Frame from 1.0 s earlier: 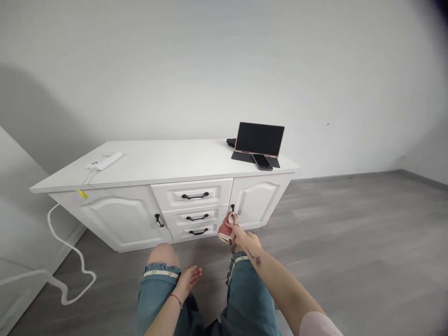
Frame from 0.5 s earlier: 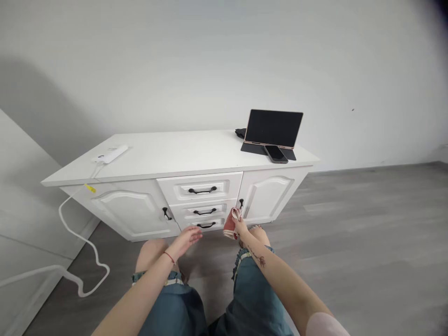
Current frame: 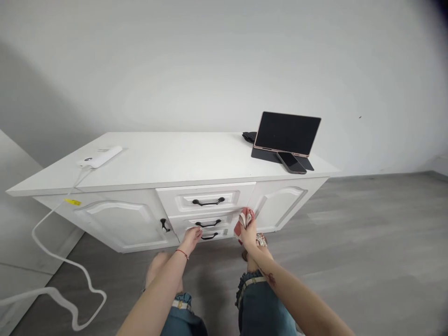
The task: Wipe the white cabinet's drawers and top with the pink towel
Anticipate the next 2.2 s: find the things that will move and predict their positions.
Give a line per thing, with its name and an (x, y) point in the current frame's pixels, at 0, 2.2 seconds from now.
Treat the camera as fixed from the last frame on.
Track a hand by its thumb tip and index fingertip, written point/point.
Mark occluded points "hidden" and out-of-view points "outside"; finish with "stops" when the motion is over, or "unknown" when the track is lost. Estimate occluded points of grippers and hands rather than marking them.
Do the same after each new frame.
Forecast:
pink towel: (243, 224) (183, 249)
white drawer with black handle: (207, 221) (212, 245)
left hand: (200, 227)/(199, 227) (201, 250)/(203, 250)
right hand: (242, 220)/(247, 213) (175, 250)/(182, 241)

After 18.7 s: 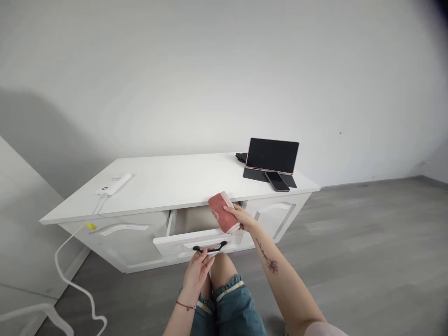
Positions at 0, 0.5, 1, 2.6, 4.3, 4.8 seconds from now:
pink towel: (224, 213) (205, 227) (188, 239) (188, 213) hidden (225, 237)
white drawer with black handle: (209, 244) (210, 267) (211, 275) stops
left hand: (207, 251)/(204, 250) (209, 272)/(205, 272) (210, 281)/(204, 284) stops

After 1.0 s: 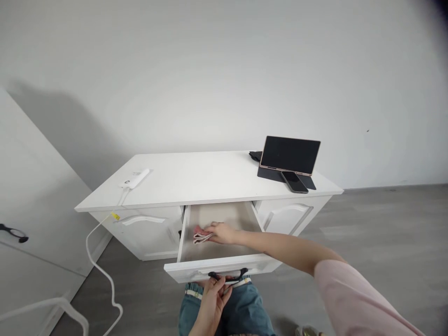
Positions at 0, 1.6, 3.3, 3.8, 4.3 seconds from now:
pink towel: (202, 234) (201, 209) hidden (238, 235) (235, 238)
right hand: (209, 241)/(203, 233) (199, 217)/(198, 208) unknown

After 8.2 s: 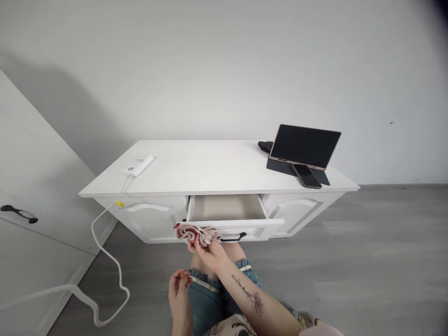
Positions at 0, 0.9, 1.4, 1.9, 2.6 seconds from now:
pink towel: (198, 233) (247, 241) (273, 245) (255, 257) (228, 282)
white drawer with black handle: (230, 231) (227, 223) (226, 204) stops
left hand: (188, 271)/(184, 272) (226, 231)/(224, 232) (227, 208)/(220, 214) (238, 231)/(241, 233) (224, 273)/(219, 265)

